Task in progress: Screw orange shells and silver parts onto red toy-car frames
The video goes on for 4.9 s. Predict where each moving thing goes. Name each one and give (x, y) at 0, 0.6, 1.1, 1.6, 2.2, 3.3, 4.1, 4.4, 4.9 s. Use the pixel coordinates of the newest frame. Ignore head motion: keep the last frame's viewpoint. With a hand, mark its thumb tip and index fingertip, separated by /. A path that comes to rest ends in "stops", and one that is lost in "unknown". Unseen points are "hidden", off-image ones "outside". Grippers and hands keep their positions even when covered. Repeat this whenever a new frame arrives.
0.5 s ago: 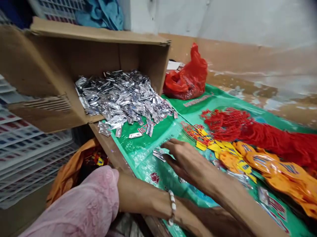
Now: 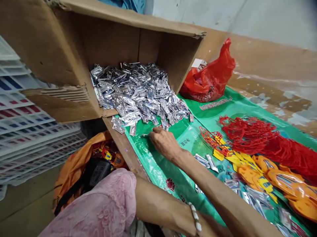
silver side panel: (147, 135) outside outside outside outside outside hidden outside (213, 217)
right hand: (153, 139)/(151, 143) outside outside outside outside outside unknown

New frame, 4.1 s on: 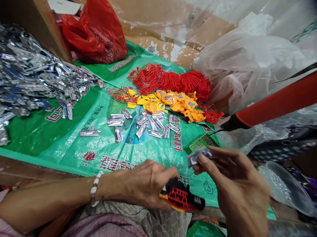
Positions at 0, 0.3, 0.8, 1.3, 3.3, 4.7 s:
black, red and orange toy car: (182, 197) (185, 208) (181, 201) (179, 196) (179, 180) (175, 176)
silver side panel: (198, 157) (148, 154) (119, 154) (139, 153) (143, 150) (143, 150)
silver side panel: hidden hidden hidden hidden (107, 119) (182, 178)
left hand: (176, 208)/(174, 183) (180, 221)/(177, 190) (180, 212)/(180, 192) (180, 215)/(176, 186) (182, 211)/(180, 179) (177, 192)/(174, 168)
right hand: (193, 157)/(201, 152) (146, 149)/(148, 147) (129, 153)/(119, 143) (137, 145)/(138, 145) (97, 120)/(113, 123) (186, 178)/(185, 188)

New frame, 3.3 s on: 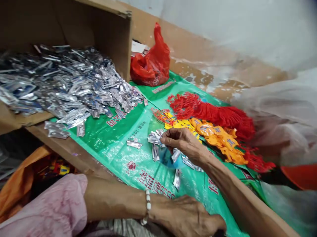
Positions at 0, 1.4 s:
black, red and orange toy car: (219, 232) (218, 226)
silver side panel: (161, 140) (235, 235)
left hand: outside/(218, 232) outside/(214, 215)
right hand: (156, 139)/(163, 143) outside

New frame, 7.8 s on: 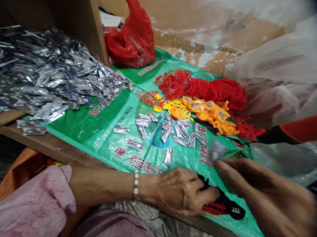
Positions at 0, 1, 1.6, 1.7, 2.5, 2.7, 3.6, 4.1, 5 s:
black, red and orange toy car: (219, 203) (217, 202) (213, 195) (214, 196) (216, 196) (215, 196) (210, 193) (204, 179) (197, 176)
silver side panel: (216, 153) (131, 152) stops
silver side panel: (180, 141) (180, 141) (180, 141) (181, 140) (179, 153) (178, 154) (179, 151) (230, 181) (203, 176)
left hand: (206, 204)/(211, 194) (212, 208)/(216, 199) (204, 207)/(209, 189) (203, 208)/(210, 191) (204, 202)/(209, 191) (204, 201)/(208, 192) (205, 203)/(207, 184) (204, 193)/(203, 169) (206, 190)/(202, 172)
right hand: (212, 167)/(215, 167) (183, 142)/(179, 143) (194, 141)/(187, 142) (190, 143)/(184, 143) (181, 150)/(176, 149) (182, 151)/(181, 151) (182, 156)/(180, 156) (239, 189)/(226, 182) (216, 185)/(200, 175)

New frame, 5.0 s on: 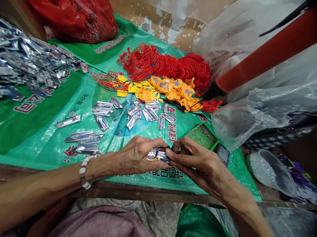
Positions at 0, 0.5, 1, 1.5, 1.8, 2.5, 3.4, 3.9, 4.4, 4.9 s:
black, red and orange toy car: (161, 157) (164, 156) (163, 155) (166, 156) (167, 155) (166, 155) (168, 154) stops
orange electric screwdriver: (265, 54) (265, 54) (265, 54) (265, 54) (265, 54) outside outside outside outside (316, 115)
silver side panel: (163, 156) (165, 155) (163, 154) (165, 154) (166, 153) (163, 153) (165, 153) (165, 153) (169, 153) (169, 153)
left hand: (168, 168)/(167, 151) (165, 159)/(167, 149) (166, 160)/(168, 149) (167, 158)/(168, 151) (167, 156)/(167, 150) (168, 156)/(164, 149) (172, 156)/(166, 149) (170, 156)/(165, 149) stops
right hand: (174, 162)/(160, 156) (177, 165)/(177, 158) (184, 172)/(171, 159) (173, 161)/(172, 153) (200, 150)/(199, 143) (289, 68)/(304, 66) (249, 108)/(251, 107) (249, 107)/(253, 109) unknown

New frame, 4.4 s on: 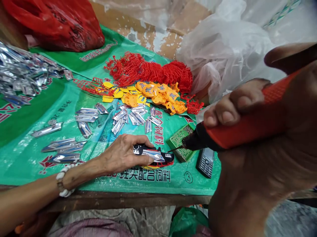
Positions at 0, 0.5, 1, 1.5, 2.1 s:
orange electric screwdriver: (263, 112) (245, 111) (231, 118) (254, 109) (270, 103)

